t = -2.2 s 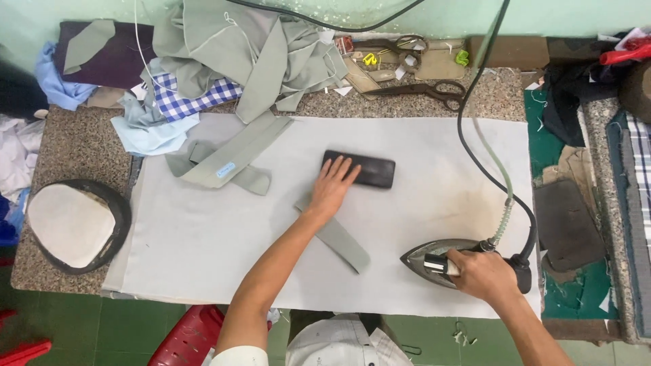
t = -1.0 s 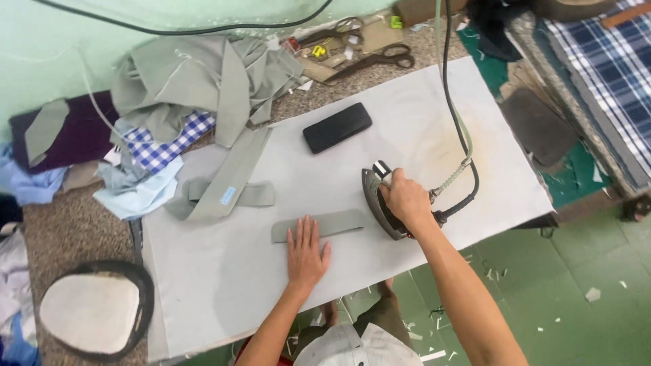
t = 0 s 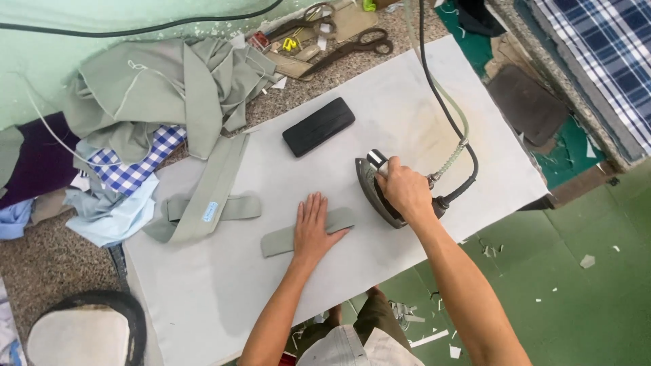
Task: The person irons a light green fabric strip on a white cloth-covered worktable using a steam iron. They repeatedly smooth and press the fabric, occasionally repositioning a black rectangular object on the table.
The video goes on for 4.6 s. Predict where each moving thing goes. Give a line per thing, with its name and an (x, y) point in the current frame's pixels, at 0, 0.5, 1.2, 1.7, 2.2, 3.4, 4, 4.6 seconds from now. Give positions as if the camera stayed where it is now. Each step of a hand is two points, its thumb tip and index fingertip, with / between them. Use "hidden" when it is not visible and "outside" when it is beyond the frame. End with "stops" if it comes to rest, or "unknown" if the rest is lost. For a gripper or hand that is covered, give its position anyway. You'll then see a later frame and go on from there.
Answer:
steam iron: (392, 191) (383, 172) (378, 202) (350, 232) (356, 230) (341, 265) (343, 262) (342, 257)
short light green fabric strip: (307, 232) (302, 246) (278, 269) (271, 272) stops
left hand: (350, 231)/(327, 199) (344, 234)/(316, 208) (329, 271)/(315, 239) (320, 280)/(314, 246) (320, 280)/(315, 246) (320, 275)/(315, 246) (313, 270)/(314, 246) (317, 259)/(307, 236)
right hand: (379, 180)/(394, 173) (404, 195)/(395, 170) (359, 190)/(374, 172) (361, 271)/(365, 232) (384, 272)/(373, 225) (332, 262)/(352, 247) (328, 260)/(348, 247) (327, 256)/(345, 243)

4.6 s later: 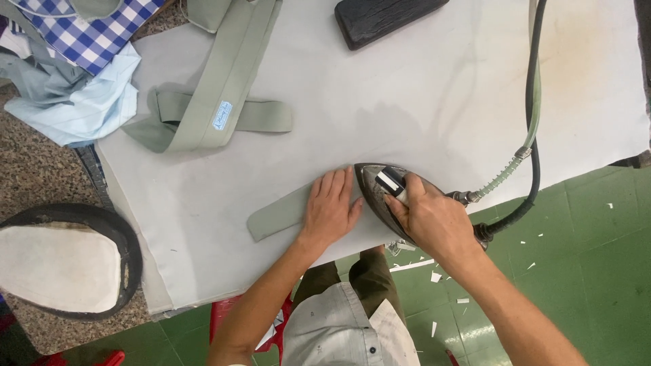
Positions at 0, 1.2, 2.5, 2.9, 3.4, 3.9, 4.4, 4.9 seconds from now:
steam iron: (409, 204) (381, 163) (396, 183) (396, 181) (370, 162) (349, 170) (364, 157) (356, 154)
black rectangular block: (391, 14) (391, 14) (391, 14) (391, 14) (391, 14) (391, 14) (391, 14) outside
left hand: (361, 198)/(352, 168) (364, 204)/(354, 190) (297, 224)/(267, 215) (373, 209)/(345, 193) (379, 205)/(344, 188) (370, 211)/(340, 201) (315, 93)/(293, 75) (377, 38)/(386, 3)
right hand: (390, 201)/(411, 186) (354, 160)/(376, 144) (363, 185)/(386, 167) (367, 184)/(373, 155) (339, 164)/(364, 143) (325, 180)/(342, 155) (326, 187)/(334, 159) (324, 185)/(329, 162)

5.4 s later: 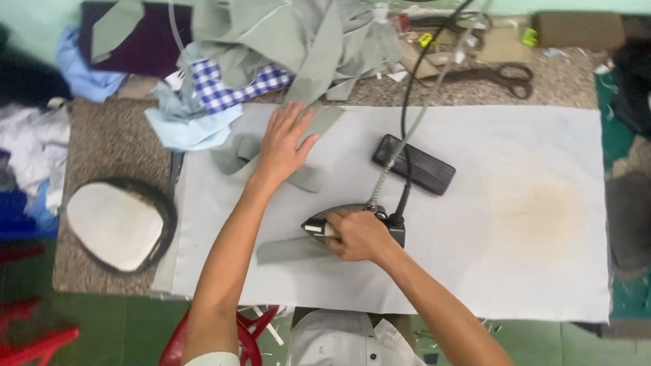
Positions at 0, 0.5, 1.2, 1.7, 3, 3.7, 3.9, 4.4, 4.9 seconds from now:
steam iron: (354, 227) (346, 236) (332, 236) (324, 241) (349, 243) (344, 244) (340, 244) (340, 250) (447, 252)
black rectangular block: (413, 165) (413, 165) (413, 165) (413, 165) (414, 164) (318, 172) (218, 225) (230, 280) (345, 251)
left hand: (318, 136)/(312, 111) (306, 261)/(286, 244) (295, 265)/(275, 250) (298, 266)/(262, 254) (369, 165)/(383, 151) (316, 197)/(319, 163) (227, 246)/(216, 219) (235, 266)/(229, 248) (346, 264)/(362, 240)
right hand: (326, 241)/(328, 223) (321, 242)/(333, 224) (315, 246)/(328, 229) (304, 250)/(318, 232) (320, 255)/(328, 243) (334, 245)/(333, 235) (333, 245)/(333, 237) (333, 247)/(332, 236) (447, 248)/(453, 232)

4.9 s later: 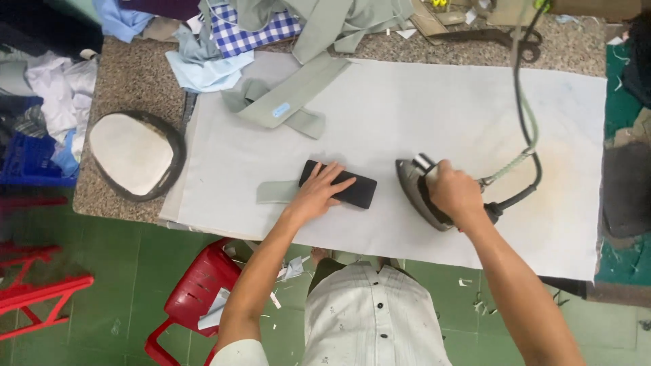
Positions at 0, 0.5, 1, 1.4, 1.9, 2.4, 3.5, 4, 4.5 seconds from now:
steam iron: (435, 193) (458, 174) (456, 172) (455, 172) (453, 166) (450, 164) (425, 215) (397, 229) (395, 224)
black rectangular block: (338, 184) (340, 185) (323, 168) (255, 158) (248, 156) stops
short light green fabric strip: (301, 192) (301, 192) (301, 192) (301, 192) (296, 189) (298, 191) (338, 195) stops
left hand: (339, 202)/(356, 180) (342, 204)/(356, 181) (331, 189)/(338, 161) (266, 171)/(263, 145) (359, 206)/(344, 183) (363, 207)/(347, 182) (369, 215)/(359, 189) (365, 220)/(359, 189) (364, 218)/(358, 189)
right hand: (435, 188)/(443, 175) (462, 213)/(467, 179) (451, 160)/(472, 159) (452, 160)/(471, 161) (447, 154)/(468, 154) (442, 155)/(463, 152) (417, 207)/(432, 196) (390, 216)/(409, 224) (390, 207)/(407, 217)

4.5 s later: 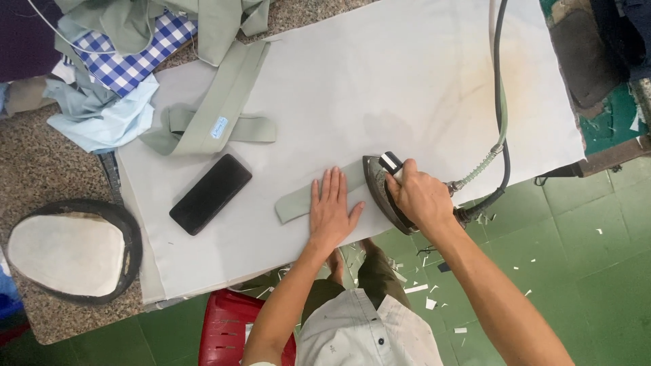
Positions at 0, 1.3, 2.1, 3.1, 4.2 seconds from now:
steam iron: (400, 194) (431, 183) (408, 141) (392, 187) (438, 114)
short light green fabric strip: (324, 190) (328, 190) (322, 207) (333, 163) (336, 164)
left hand: (364, 202)/(344, 174) (366, 201)/(346, 174) (332, 195)/(318, 191) (329, 150)/(326, 132) (348, 139)/(359, 120)
right hand: (388, 179)/(408, 181) (408, 165)/(424, 159) (398, 113)/(416, 121) (388, 165)/(405, 173) (428, 95)/(447, 96)

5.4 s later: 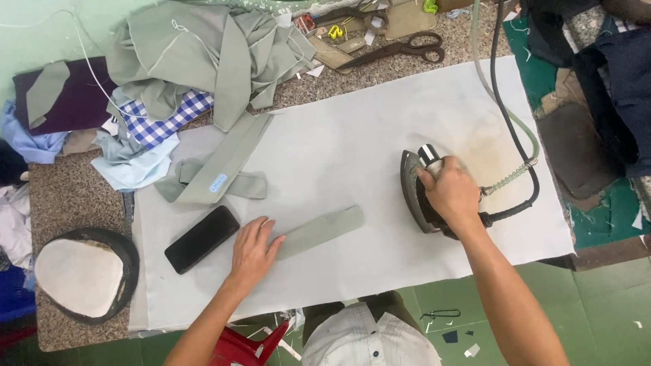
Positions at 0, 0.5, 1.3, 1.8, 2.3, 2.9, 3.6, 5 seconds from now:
steam iron: (433, 191) (434, 190) (431, 188) (425, 194) (324, 210) (323, 208) (289, 231) (267, 228)
black rectangular block: (201, 239) (201, 239) (201, 239) (201, 239) (201, 239) (201, 239) (201, 239) (184, 191)
short light green fabric strip: (316, 232) (320, 231) (312, 231) (274, 247) (264, 272) (260, 268) (256, 271) (250, 271)
left hand: (282, 237)/(273, 223) (277, 171)/(266, 154) (353, 246)/(361, 218) (315, 243)/(313, 216) (291, 253)/(288, 234) (282, 255)/(281, 237) (278, 266)/(274, 243) (207, 191)/(194, 169)
right hand: (421, 173)/(445, 165) (439, 236)/(446, 202) (435, 231)/(447, 200) (423, 175)/(440, 163) (325, 203)/(338, 184) (311, 196)/(333, 179) (273, 229)/(292, 213) (254, 208)/(277, 214)

